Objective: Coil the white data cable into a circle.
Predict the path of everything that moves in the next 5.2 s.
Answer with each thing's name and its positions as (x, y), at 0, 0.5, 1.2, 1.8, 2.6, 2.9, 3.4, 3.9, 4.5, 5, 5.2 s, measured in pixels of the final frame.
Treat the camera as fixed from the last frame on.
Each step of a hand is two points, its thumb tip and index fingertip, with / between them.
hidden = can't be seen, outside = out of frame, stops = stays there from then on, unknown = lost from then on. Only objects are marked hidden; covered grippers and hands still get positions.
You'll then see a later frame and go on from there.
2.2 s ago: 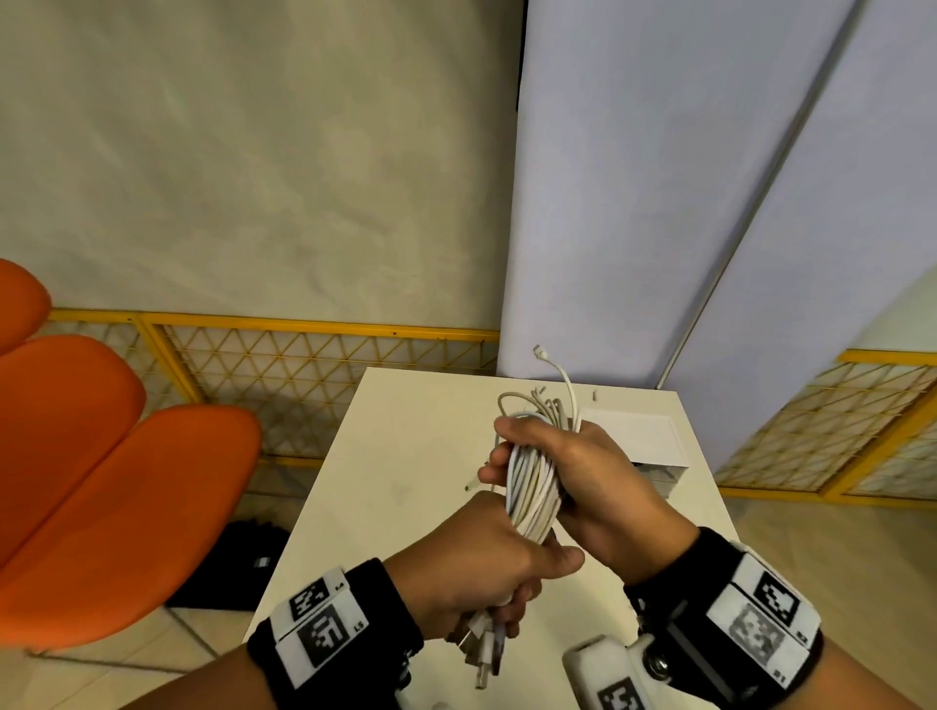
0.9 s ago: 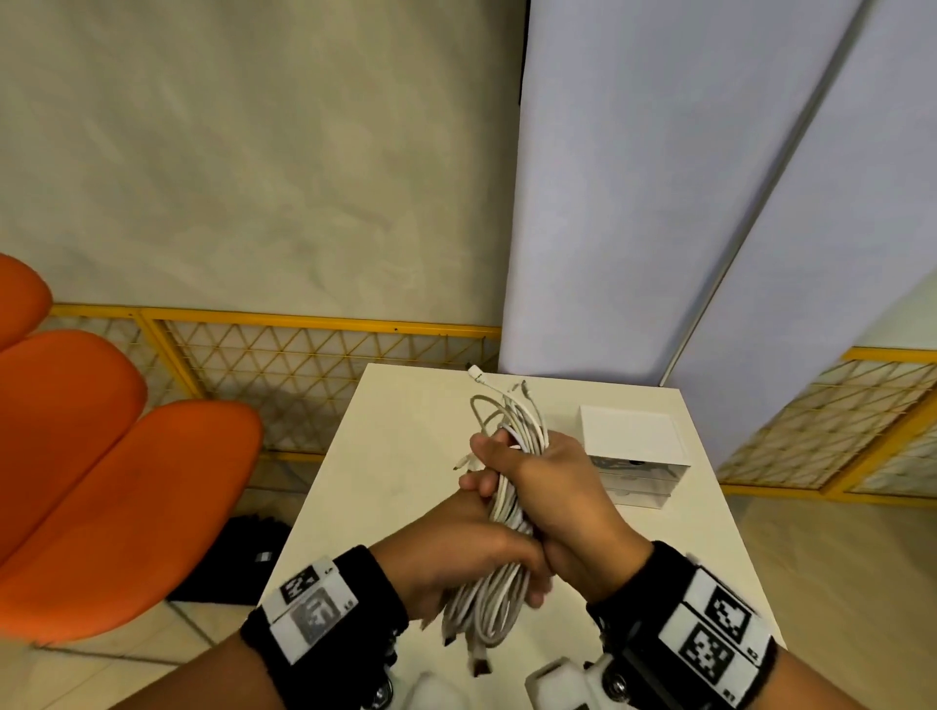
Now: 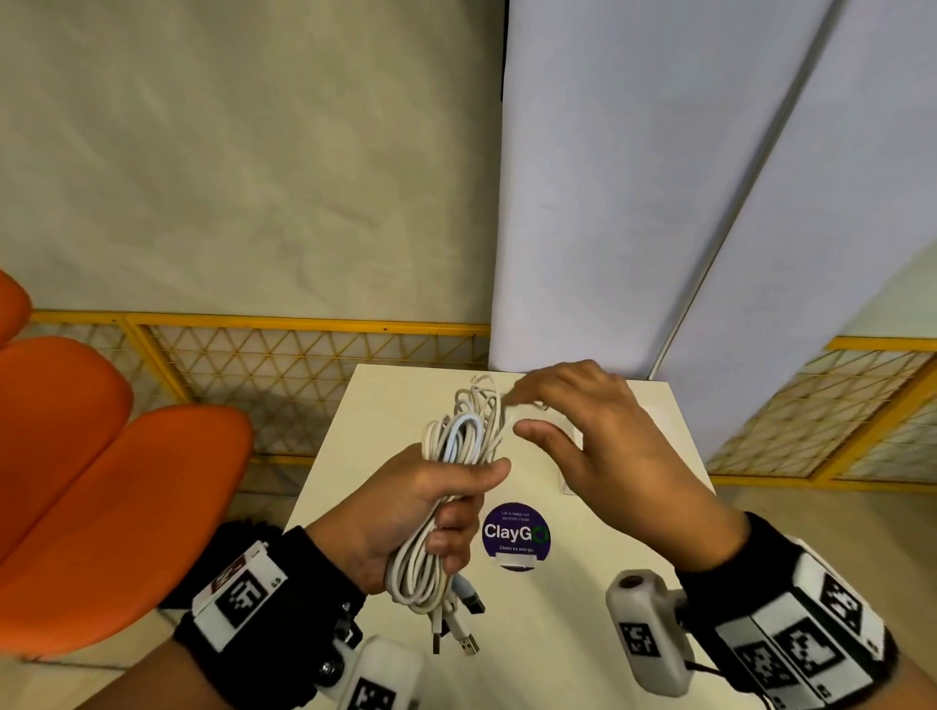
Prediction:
bundle of white data cables: (451, 502) (454, 502) (467, 498) (456, 542) (446, 530) (445, 521) (459, 510) (462, 500) (459, 523) (448, 550) (444, 564)
left hand: (517, 471)/(480, 483) (521, 465)/(490, 476) (526, 508)/(521, 492) (518, 548)/(491, 529) (522, 509)/(469, 523) (511, 494)/(467, 506) (525, 453)/(491, 495) (507, 413)/(514, 468) (514, 510)/(508, 511) (515, 516)/(462, 516) (524, 546)/(479, 537)
right hand: (515, 422)/(503, 401) (506, 415)/(512, 446) (494, 446)/(522, 456) (495, 497)/(445, 436) (522, 478)/(519, 462) (524, 475)/(535, 488) (517, 434)/(507, 457) (494, 451)/(486, 448) (479, 469)/(494, 458) (502, 489)/(440, 424) (472, 464)/(468, 461)

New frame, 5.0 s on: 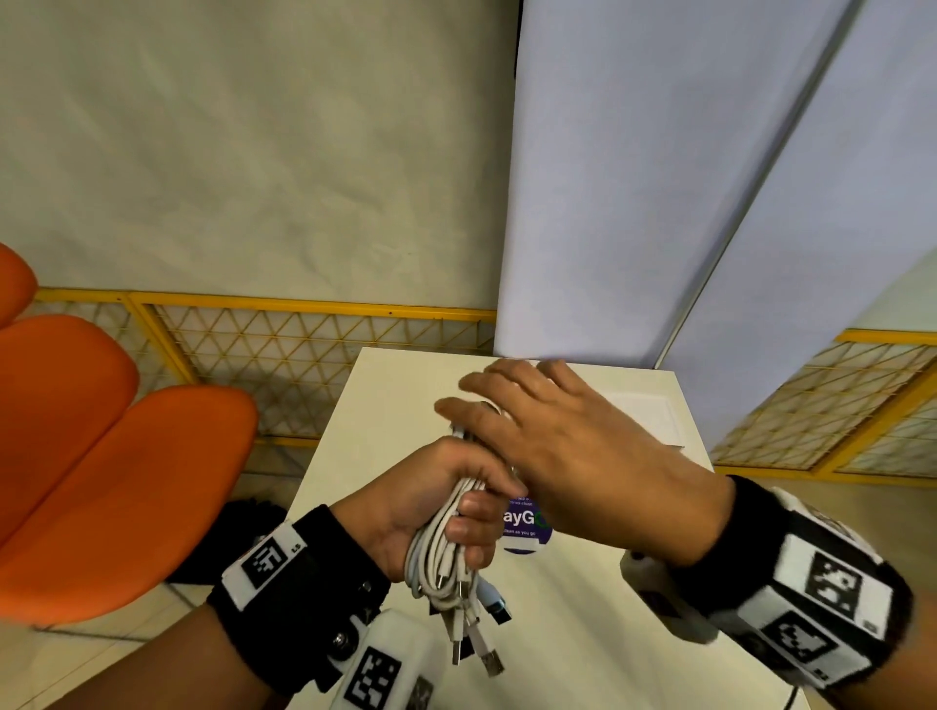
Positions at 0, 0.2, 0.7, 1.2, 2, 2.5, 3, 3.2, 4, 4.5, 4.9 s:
bundle of white data cables: (457, 530) (453, 543) (449, 529) (448, 490) (431, 476) (449, 476) (481, 445) (491, 447) (512, 455) (497, 466) (487, 476)
left hand: (524, 497)/(472, 496) (533, 527)/(489, 517) (513, 582)/(469, 547) (463, 551)/(435, 505) (468, 511)/(439, 483) (512, 471)/(461, 479) (524, 381)/(530, 421) (534, 381)/(555, 394) (559, 375)/(572, 380) (586, 451)/(569, 441) (544, 474)/(531, 464)
right hand: (511, 471)/(449, 404) (481, 446)/(477, 442) (502, 496)/(488, 468) (586, 450)/(634, 440) (460, 500)/(500, 505) (502, 406)/(542, 434) (530, 349)/(533, 402) (529, 343)/(495, 401) (548, 361)/(496, 368) (536, 360)/(485, 385) (521, 379)/(520, 410)

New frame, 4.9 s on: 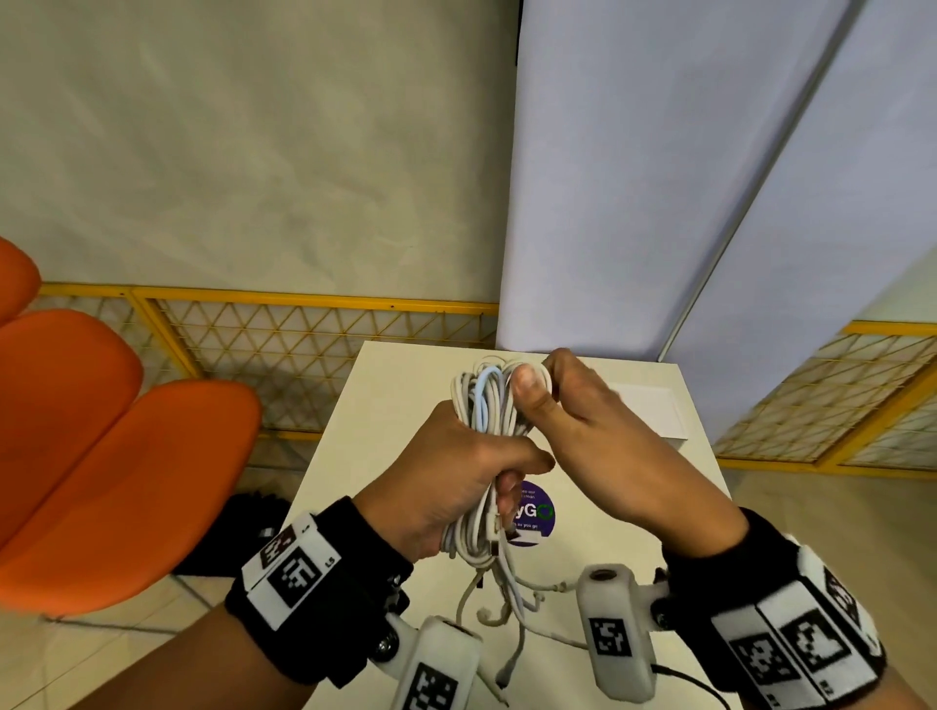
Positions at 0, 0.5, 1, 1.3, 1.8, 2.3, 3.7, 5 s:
bundle of white data cables: (488, 468) (515, 475) (539, 465) (532, 476) (485, 408) (428, 412) (469, 447) (493, 477)
left hand: (545, 466)/(531, 456) (546, 491)/(565, 485) (573, 536)/(579, 521) (584, 504)/(578, 477) (551, 428)/(550, 419) (491, 405)/(479, 400) (520, 457)/(499, 460) (553, 500)/(518, 497)
right hand: (521, 370)/(520, 402) (485, 425)/(491, 397) (497, 400)/(513, 390) (492, 342)/(524, 365) (562, 347)/(507, 369) (591, 630)/(585, 598) (552, 572)/(607, 580) (562, 544)/(547, 417)

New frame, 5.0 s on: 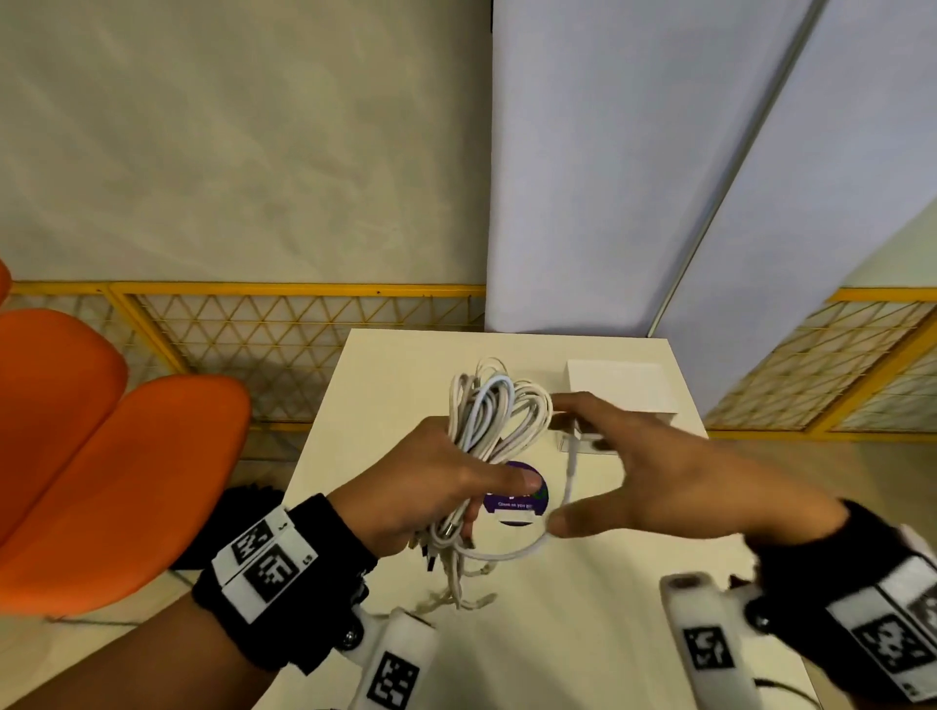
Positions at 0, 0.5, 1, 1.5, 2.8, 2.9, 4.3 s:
bundle of white data cables: (476, 461) (442, 412) (480, 469) (514, 490) (516, 494) (519, 497) (464, 490)
left hand: (537, 481)/(502, 480) (502, 400)/(480, 412) (543, 487)/(499, 493) (579, 549)/(536, 514) (569, 538)/(545, 526) (565, 554)/(541, 541) (488, 533)/(480, 514)
right hand: (545, 525)/(530, 398) (473, 531)/(507, 552) (547, 544)/(601, 557) (551, 496)/(596, 516) (492, 404)/(471, 387) (490, 421)/(458, 385) (542, 494)/(549, 428)

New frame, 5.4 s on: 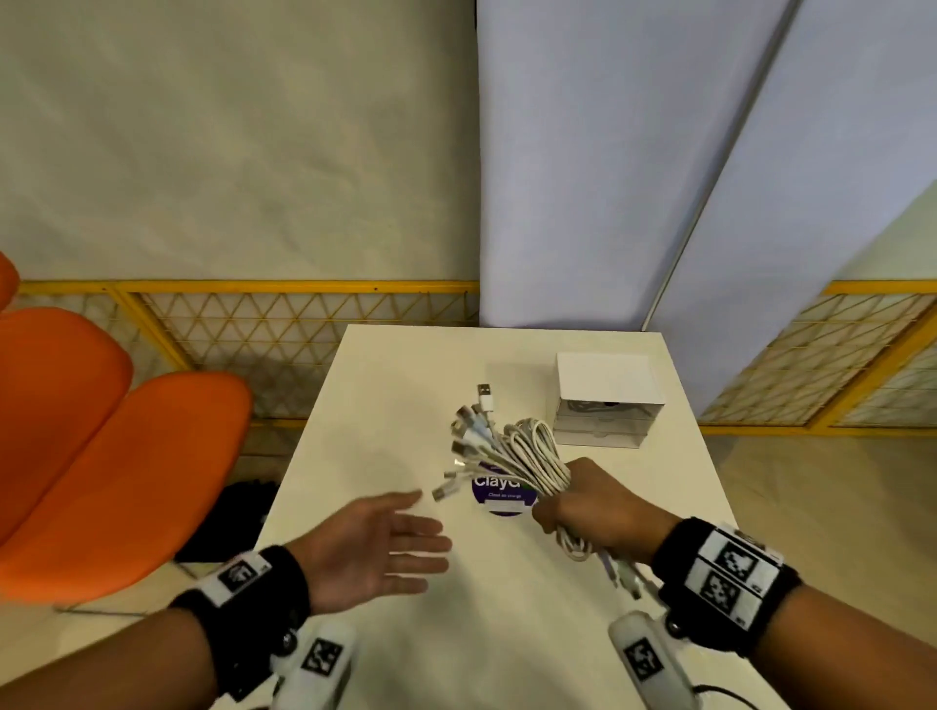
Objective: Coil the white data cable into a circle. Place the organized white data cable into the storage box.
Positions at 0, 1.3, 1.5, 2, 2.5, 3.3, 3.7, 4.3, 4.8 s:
bundle of white data cables: (539, 471) (505, 548) (449, 539) (349, 594) (380, 587) (410, 569) (429, 547) (480, 511) (497, 509)
clear plastic storage box drawer: (597, 436) (597, 436) (597, 436) (597, 436) (599, 435) (601, 459) stops
left hand: (433, 494)/(445, 533) (535, 517)/(515, 526) (480, 517)/(475, 527) (384, 598)/(361, 594) (409, 602)/(393, 592) (440, 571)/(417, 562) (461, 546)/(438, 542) (515, 482)/(516, 484) (528, 494)/(539, 503)
right hand: (545, 528)/(560, 515) (495, 616)/(490, 604) (484, 589)/(482, 583) (593, 475)/(599, 440) (596, 464)/(599, 437) (596, 507)/(602, 491) (550, 489)/(569, 472) (472, 564)/(470, 550) (485, 555)/(482, 534)

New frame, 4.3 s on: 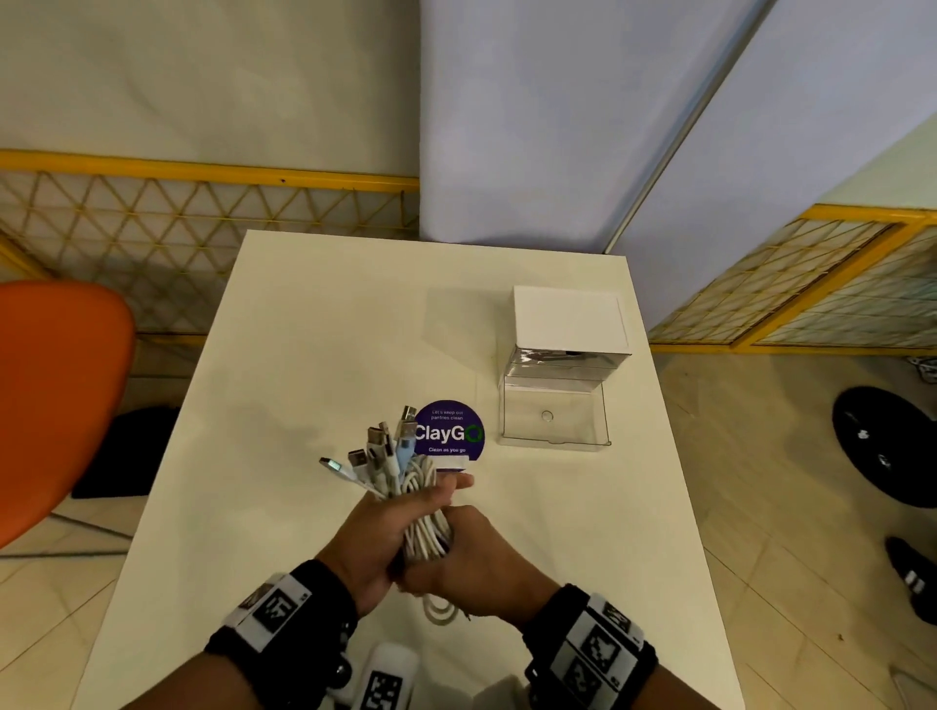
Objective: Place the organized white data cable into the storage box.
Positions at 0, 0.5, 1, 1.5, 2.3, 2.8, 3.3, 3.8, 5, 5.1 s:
bundle of white data cables: (414, 512) (437, 523) (558, 411) (564, 390) (559, 404) (547, 406) (546, 413) (543, 414) (560, 413) (562, 415)
left hand: (460, 482)/(461, 471) (476, 511)/(489, 508) (507, 407)/(513, 399) (507, 392)/(507, 393) (500, 398)/(497, 399) (502, 422)/(502, 421) (504, 420)/(509, 421) (521, 401)/(500, 415) (539, 420)/(539, 415) (543, 425)/(536, 417)
right hand: (404, 579)/(402, 558) (420, 578)/(416, 558) (549, 450)/(566, 444) (565, 407)/(581, 396) (575, 418)/(572, 411) (563, 422)/(562, 415) (561, 414)/(557, 401) (556, 424)/(557, 402) (563, 426)/(570, 382) (599, 406)/(608, 389)

